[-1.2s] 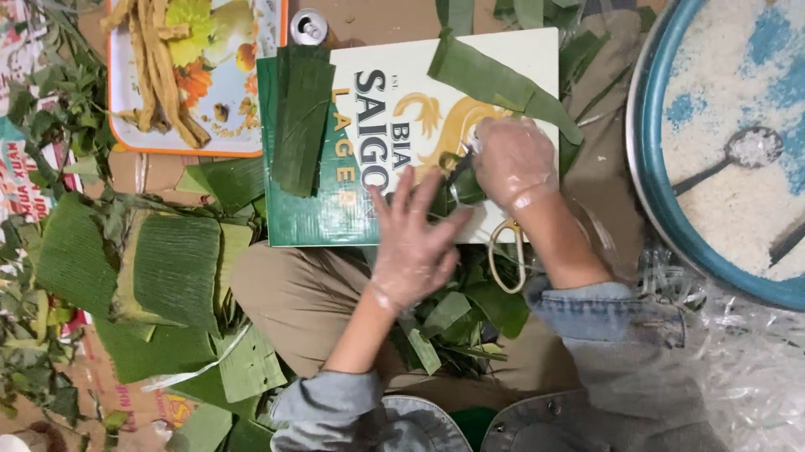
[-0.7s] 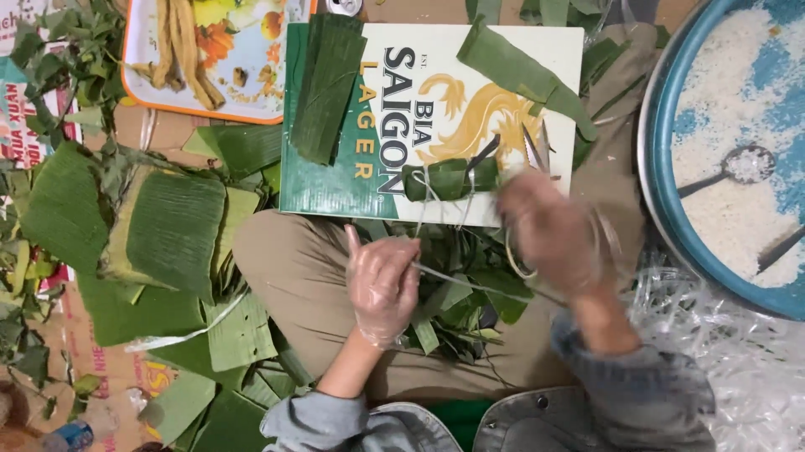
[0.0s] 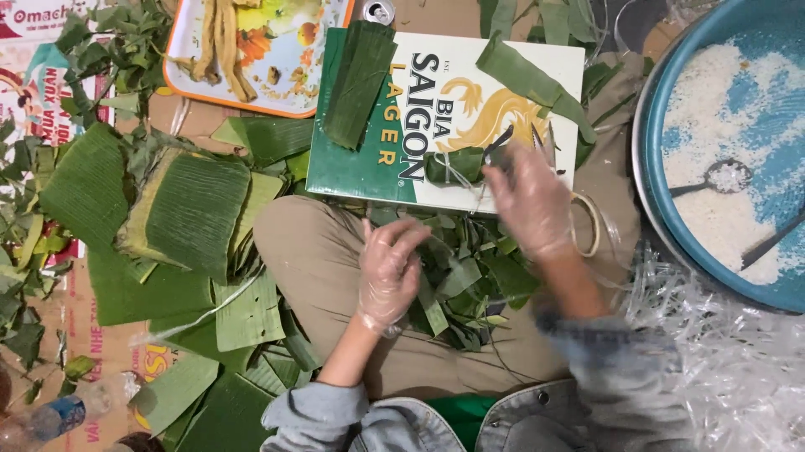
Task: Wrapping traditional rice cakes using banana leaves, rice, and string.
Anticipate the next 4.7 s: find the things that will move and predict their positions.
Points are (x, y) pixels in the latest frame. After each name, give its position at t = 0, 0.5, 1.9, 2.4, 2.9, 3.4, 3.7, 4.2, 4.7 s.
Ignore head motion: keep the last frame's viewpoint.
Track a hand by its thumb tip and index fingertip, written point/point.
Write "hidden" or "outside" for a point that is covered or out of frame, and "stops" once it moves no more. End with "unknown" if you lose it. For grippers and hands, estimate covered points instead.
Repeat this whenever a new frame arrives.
banana-leaf wrapped rice cake: (463, 167) (438, 228) (404, 346) (415, 347) (414, 348) (414, 348) (415, 348) (426, 344) (426, 353)
thin tying string: (475, 207) (495, 331) (510, 319) stops
small metal thread snips: (498, 142) (523, 134) stops
left hand: (412, 249)/(426, 230) (435, 268)/(409, 223) (398, 354)/(400, 303) (410, 338)/(417, 307) (418, 344)/(411, 316) (421, 344)/(408, 321) (414, 335)/(405, 317) (422, 387)/(409, 294) (427, 366)/(416, 300)
right hand: (485, 170)/(499, 161) (455, 248)/(464, 226) (425, 368)/(425, 350) (433, 351)/(449, 328) (416, 375)/(429, 344) (412, 379)/(431, 359) (426, 376)/(425, 363) (438, 355)/(440, 334) (438, 359)/(439, 346)

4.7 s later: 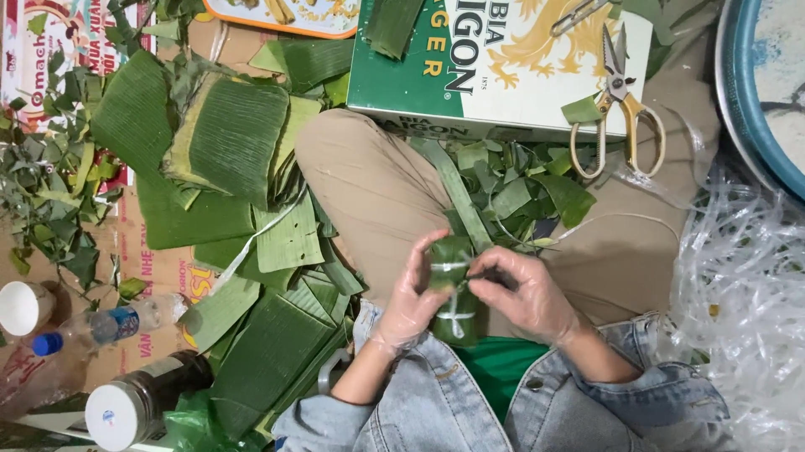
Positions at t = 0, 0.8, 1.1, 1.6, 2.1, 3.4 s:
banana-leaf wrapped rice cake: (453, 286) (441, 275) (438, 271) (439, 272) (440, 259) (259, 236)
thin tying string: (553, 240) (550, 240) (550, 243) (546, 242) (517, 249) (370, 165)
left hand: (456, 293)/(444, 229) (434, 263)/(425, 234) (434, 266)/(418, 235) (438, 265)/(422, 236) (448, 266)/(433, 232) (293, 255)/(272, 204)
right hand: (467, 287)/(468, 274) (460, 297)/(467, 295) (450, 299)/(462, 277) (489, 274)/(488, 264) (450, 296)/(461, 293) (489, 89)/(482, 110)

